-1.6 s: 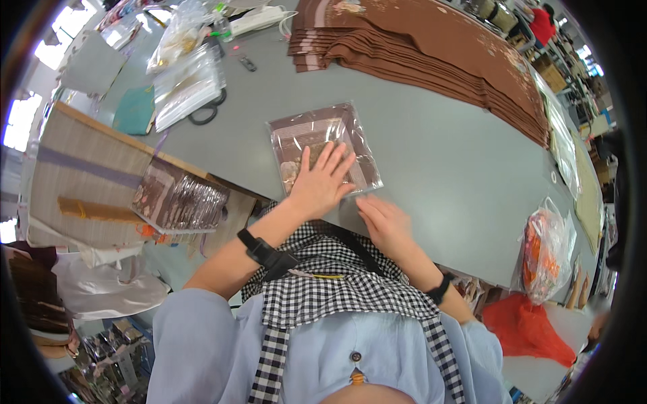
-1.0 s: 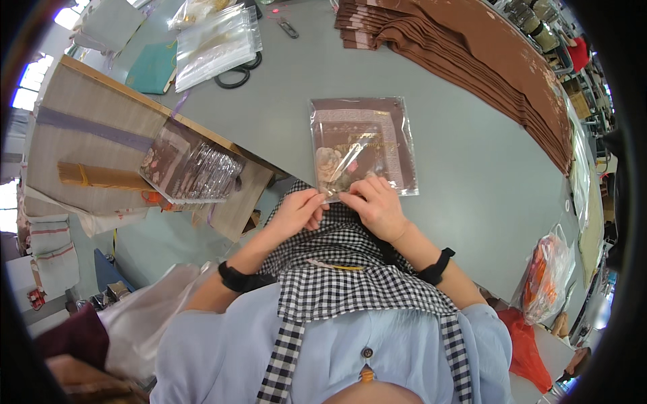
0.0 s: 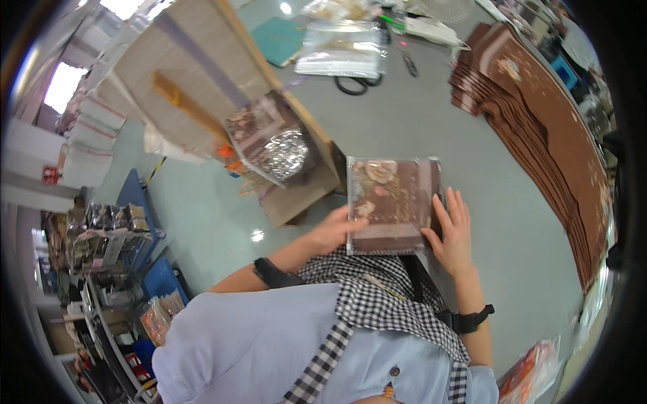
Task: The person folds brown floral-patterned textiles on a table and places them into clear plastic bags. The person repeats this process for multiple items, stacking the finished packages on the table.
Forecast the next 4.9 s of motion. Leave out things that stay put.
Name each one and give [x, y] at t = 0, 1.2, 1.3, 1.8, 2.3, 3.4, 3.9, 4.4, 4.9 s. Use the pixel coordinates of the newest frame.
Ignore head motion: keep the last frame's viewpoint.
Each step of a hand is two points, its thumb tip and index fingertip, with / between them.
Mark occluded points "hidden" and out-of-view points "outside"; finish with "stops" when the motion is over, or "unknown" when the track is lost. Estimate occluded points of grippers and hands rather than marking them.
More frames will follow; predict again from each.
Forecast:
brown floral scarf in clear bag: [393, 205] [262, 124] [264, 125] stops
brown floral scarf: [554, 126] [554, 126] [554, 126] [582, 127] [590, 142] [552, 175] [541, 180] [605, 135] [482, 236]
left hand: [361, 210]/[371, 201] [279, 144]/[262, 112] [281, 148]/[265, 115] [467, 72]/[464, 70] [474, 36]/[476, 37] [427, 50]/[421, 51] outside unknown
right hand: [422, 232]/[430, 204] [432, 236]/[435, 213] [432, 240]/[435, 220] [488, 254]/[489, 247] [499, 235]/[506, 224] unknown

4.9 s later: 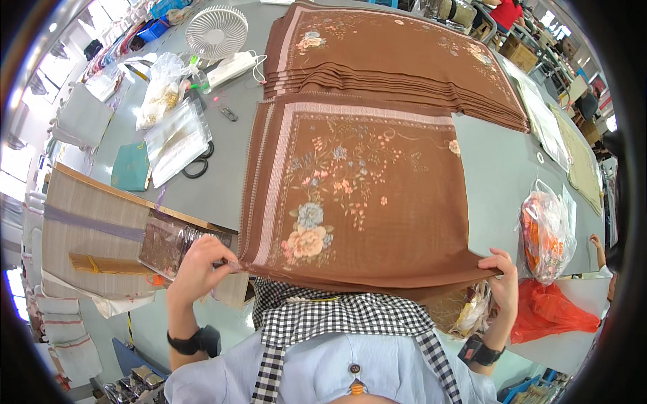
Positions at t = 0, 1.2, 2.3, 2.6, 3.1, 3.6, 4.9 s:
brown floral scarf: [359, 192] [354, 185] [321, 184] [320, 179] [359, 186] [369, 197] [396, 206]
left hand: [227, 259]/[231, 251] [229, 147]/[230, 140] [263, 206]/[247, 201] [274, 192]/[275, 166] [361, 195]/[367, 165] [326, 212]/[334, 203] [181, 147]/[177, 147]
right hand: [492, 271]/[486, 259] [478, 162]/[475, 174] [353, 176]/[359, 152] [319, 205]/[315, 180] [391, 198]/[387, 189] [346, 192]/[347, 171] [358, 189]/[356, 173]

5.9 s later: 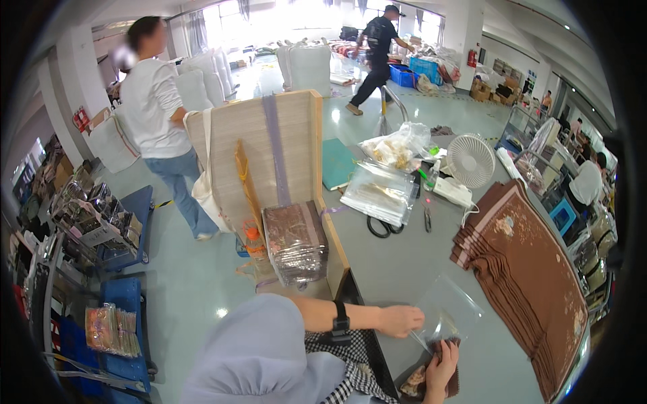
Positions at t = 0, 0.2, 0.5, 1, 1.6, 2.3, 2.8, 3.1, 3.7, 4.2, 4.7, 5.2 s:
brown floral scarf: [433, 374] [418, 371] [437, 380] [432, 373] [428, 349] [424, 322] [420, 333] [418, 326] [415, 323] [416, 325] [416, 324] [374, 313]
clear plastic bag: [447, 311] [450, 313] [449, 315] [447, 324] [438, 320] [424, 324] [418, 335] [417, 328] [414, 325] [416, 326] [416, 325] [373, 314]
left hand: [410, 333]/[411, 328] [425, 332]/[426, 326] [414, 335]/[430, 324] [409, 348]/[431, 338] [406, 357]/[429, 349] [379, 397]/[402, 379] [429, 343]/[445, 325] [426, 335]/[444, 316] [407, 339]/[416, 326] [370, 349]/[362, 356] [372, 346]/[359, 352] [349, 310]/[354, 309]
right hand: [435, 357]/[441, 342] [413, 355]/[415, 340] [428, 357]/[434, 344] [433, 352]/[446, 340] [404, 382]/[410, 359] [413, 351]/[414, 333] [368, 365]/[385, 340] [376, 367]/[399, 347] [411, 377]/[420, 366] [375, 358]/[379, 354] [381, 358]/[385, 355] [390, 350]/[399, 334]

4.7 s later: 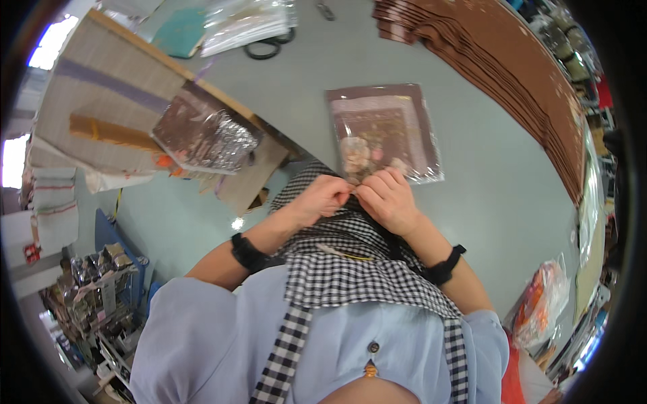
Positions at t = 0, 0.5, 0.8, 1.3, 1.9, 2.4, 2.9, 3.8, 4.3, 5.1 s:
brown floral scarf: [382, 134] [320, 147] [185, 132] [191, 119] [180, 124] stops
clear plastic bag: [383, 135] [319, 148] [185, 132] [191, 119] [180, 124] stops
brown floral scarf: [526, 61] [526, 61] [526, 61] [526, 61] [527, 37] [528, 33] [550, 23] [521, 144] [510, 87] [521, 143]
left hand: [347, 186]/[335, 202] [290, 159]/[299, 153] [178, 151]/[180, 142] [180, 126]/[154, 111] [396, 4]/[394, 2] outside outside [438, 200]/[435, 190] unknown
right hand: [365, 196]/[367, 191] [369, 183]/[367, 158] [380, 181]/[374, 154] [411, 187]/[408, 170] [449, 185]/[447, 177] [445, 179]/[444, 171] [459, 157]/[461, 147] unknown

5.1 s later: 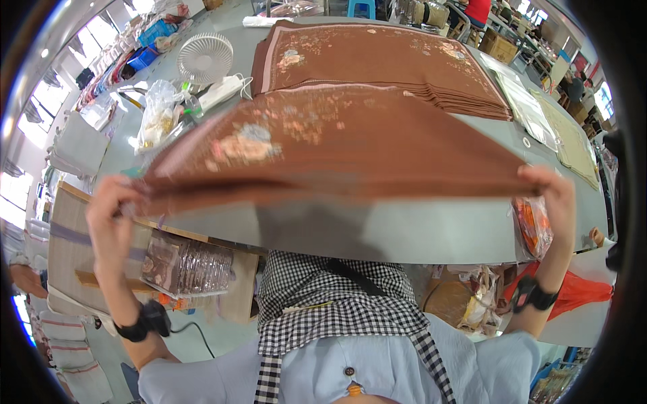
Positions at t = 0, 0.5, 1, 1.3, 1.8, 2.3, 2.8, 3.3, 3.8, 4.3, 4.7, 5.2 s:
brown floral scarf: [339, 146] [327, 184] [330, 185] [328, 198] [333, 188] [314, 186] [299, 191] [330, 189] [340, 203] [356, 198] [367, 194] [378, 206]
clear plastic bag: hidden hidden hidden hidden hidden hidden hidden hidden hidden [168, 164] [173, 162] [210, 157]
left hand: [125, 206]/[131, 200] [223, 215]/[219, 202] [246, 260]/[248, 245] [206, 224]/[210, 217] [279, 186]/[278, 167] [305, 206]/[302, 193] [250, 222]/[251, 217] [362, 192]/[359, 165] [332, 226]/[327, 199] [253, 190]/[259, 185] [176, 182]/[176, 182] [218, 177]/[215, 177]
right hand: [540, 191]/[526, 174] [464, 188]/[462, 193] [445, 227]/[429, 211] [475, 203]/[470, 197] [435, 174]/[447, 163] [340, 192]/[339, 166] [312, 214]/[309, 188] [371, 197]/[372, 185] [368, 188]/[364, 171] [338, 197]/[331, 177] [354, 188]/[344, 175] [340, 187]/[337, 175]

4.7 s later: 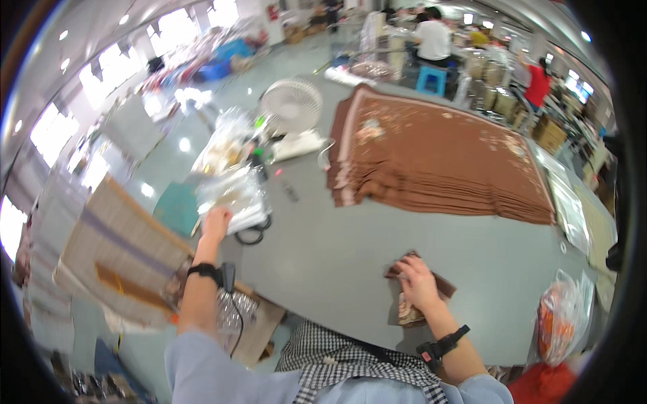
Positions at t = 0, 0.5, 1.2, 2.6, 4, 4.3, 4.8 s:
brown floral scarf: [419, 289] [412, 298] [400, 306] [369, 291] [350, 281] stops
clear plastic bag: [233, 197] [277, 211] [364, 262] [357, 272] [348, 283] [352, 286] [351, 292]
left hand: [229, 216]/[229, 216] [278, 232]/[274, 230] [351, 300]/[350, 294] [363, 325]/[380, 304] [372, 284]/[368, 255] [376, 288]/[365, 256] [326, 327]/[327, 336]
right hand: [405, 278]/[400, 264] [394, 275]/[395, 263] [376, 298]/[373, 285] [387, 328]/[369, 315] [344, 353]/[334, 329] [386, 324]/[387, 305] [389, 319]/[387, 309]

